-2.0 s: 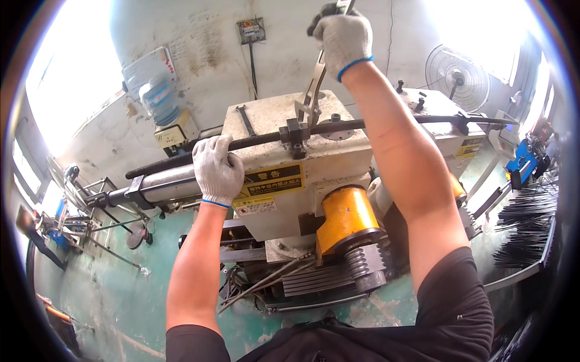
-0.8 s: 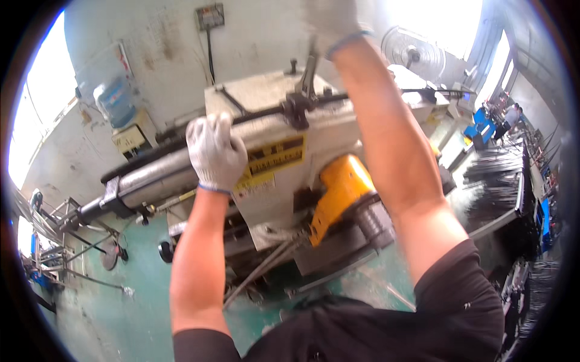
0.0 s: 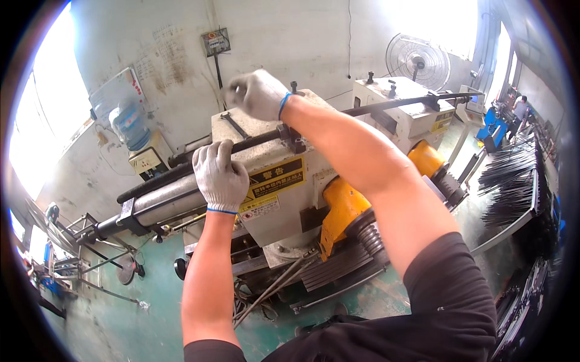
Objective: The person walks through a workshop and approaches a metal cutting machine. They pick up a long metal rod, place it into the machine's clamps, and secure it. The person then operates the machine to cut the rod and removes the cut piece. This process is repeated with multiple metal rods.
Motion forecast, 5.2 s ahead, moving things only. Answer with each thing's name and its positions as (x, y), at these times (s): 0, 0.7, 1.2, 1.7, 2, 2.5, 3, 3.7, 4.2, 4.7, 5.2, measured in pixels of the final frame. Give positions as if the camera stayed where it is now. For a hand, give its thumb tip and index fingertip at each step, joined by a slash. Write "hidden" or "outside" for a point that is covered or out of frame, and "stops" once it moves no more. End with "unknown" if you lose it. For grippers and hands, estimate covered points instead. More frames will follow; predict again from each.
adjustable wrench: (237, 98) (274, 115) (274, 115) (274, 115) (257, 118) (311, 46) (320, 109) (297, 73) (243, 115) (256, 128) (256, 128)
right hand: (225, 99)/(228, 95) (304, 93)/(299, 97) (298, 112)/(300, 105) (265, 115)/(273, 112) (268, 119)/(245, 115) (305, 25)/(304, 25) (323, 102)/(343, 93) (294, 51)/(294, 39) (246, 119)/(236, 117) (289, 143)/(286, 127) (287, 116)/(285, 107)

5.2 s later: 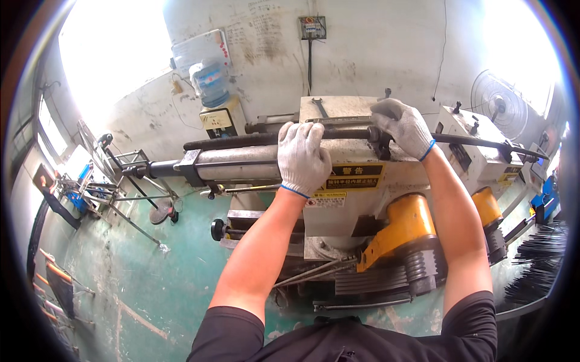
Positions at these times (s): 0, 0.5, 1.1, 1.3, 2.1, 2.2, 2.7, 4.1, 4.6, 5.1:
dark hex nut: (373, 135) (374, 133) (373, 132) (366, 134) (364, 131) (357, 128) (350, 133) hidden hidden hidden
left hand: (317, 147)/(322, 129) (318, 146)/(323, 128) (315, 147)/(322, 128) (311, 145)/(318, 126) (312, 145)/(320, 126) (308, 145)/(315, 126) (305, 146)/(313, 127) (303, 210)/(303, 201) outside outside
right hand: (378, 119)/(377, 110) (378, 114)/(379, 111) (379, 110)/(379, 106) (366, 117)/(370, 109) (371, 95)/(376, 95) (361, 123)/(364, 103) (350, 137)/(348, 109) (368, 96)/(371, 97) unknown

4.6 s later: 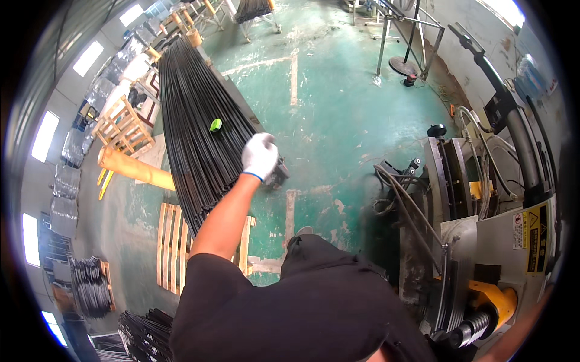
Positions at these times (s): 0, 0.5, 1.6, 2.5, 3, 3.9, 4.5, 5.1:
green tape measure: (216, 125) (220, 127) (402, 288) (422, 334) (464, 304) (473, 290) (464, 275) (455, 217)
left hand: (269, 144)/(272, 141) (223, 131)/(220, 125) (393, 260)/(408, 251) (412, 315)/(426, 317) (448, 252)/(451, 253) (459, 267)/(461, 266) (454, 270)/(456, 265) (437, 223)/(435, 223)

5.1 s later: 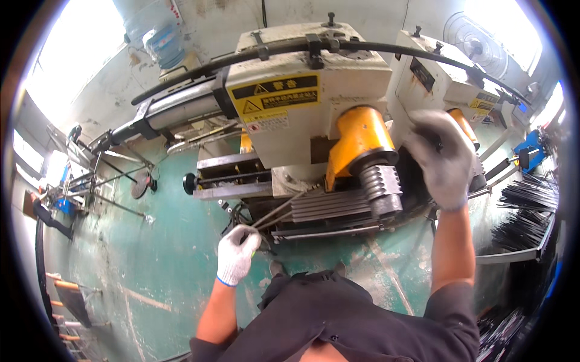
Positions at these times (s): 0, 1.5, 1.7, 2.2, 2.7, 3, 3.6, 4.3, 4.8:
green tape measure: (243, 239) hidden hidden hidden (187, 209) (193, 187) (288, 35) hidden hidden
left hand: (259, 239)/(260, 238) (243, 253)/(241, 254) (237, 250)/(236, 248) (201, 238)/(202, 239) (191, 196)/(205, 198) (183, 175)/(213, 176) (204, 203)/(214, 204) (196, 209)/(200, 207) (193, 187)/(196, 184)
right hand: (411, 139)/(415, 122) (271, 51)/(263, 16) (272, 36)/(275, 4) (277, 30)/(286, 9) (189, 212)/(184, 182) (200, 193)/(189, 163) (281, 49)/(301, 35) (242, 188)/(254, 176) (194, 234)/(201, 232)

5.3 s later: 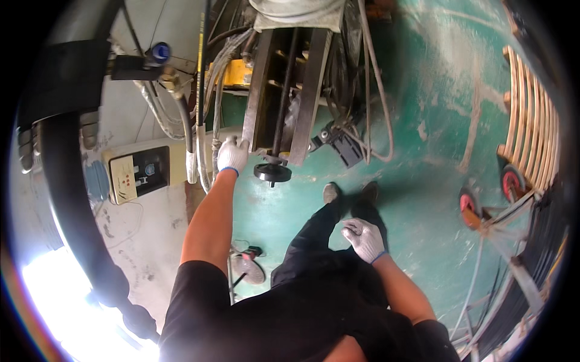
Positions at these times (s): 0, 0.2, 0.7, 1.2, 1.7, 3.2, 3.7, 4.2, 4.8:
left hand: (246, 140)/(234, 138) (248, 128)/(234, 126) (264, 113)/(245, 114) (260, 117)/(243, 118) stops
right hand: (344, 228)/(346, 222) (321, 229)/(324, 223) (258, 176)/(266, 169) (245, 179)/(251, 179) (261, 184)/(265, 180) (269, 183)/(274, 175) (256, 188)/(262, 181) (243, 174)/(253, 167) (261, 189)/(260, 189)

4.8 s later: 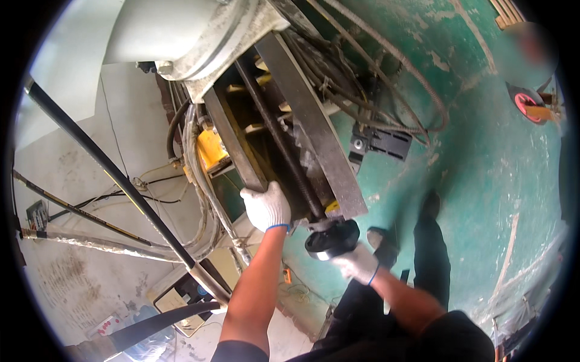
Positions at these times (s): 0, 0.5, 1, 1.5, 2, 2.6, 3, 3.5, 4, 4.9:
black handwheel: (332, 239) (333, 239) (332, 238) (330, 240) (331, 238) (337, 239) (337, 252) stops
left hand: (270, 183)/(254, 192) (269, 186)/(253, 195) (272, 183)/(255, 191) (269, 188)/(253, 196) (271, 185)/(254, 193) (267, 182)/(251, 190) (267, 181)/(249, 185) (483, 152)/(474, 133) unknown
right hand: (329, 262)/(329, 261) (343, 244)/(351, 245) (317, 245)/(314, 249) (334, 257)/(337, 254) (336, 264)/(336, 266) (340, 242)/(347, 245) (433, 262)/(436, 257) (535, 189)/(535, 181) unknown

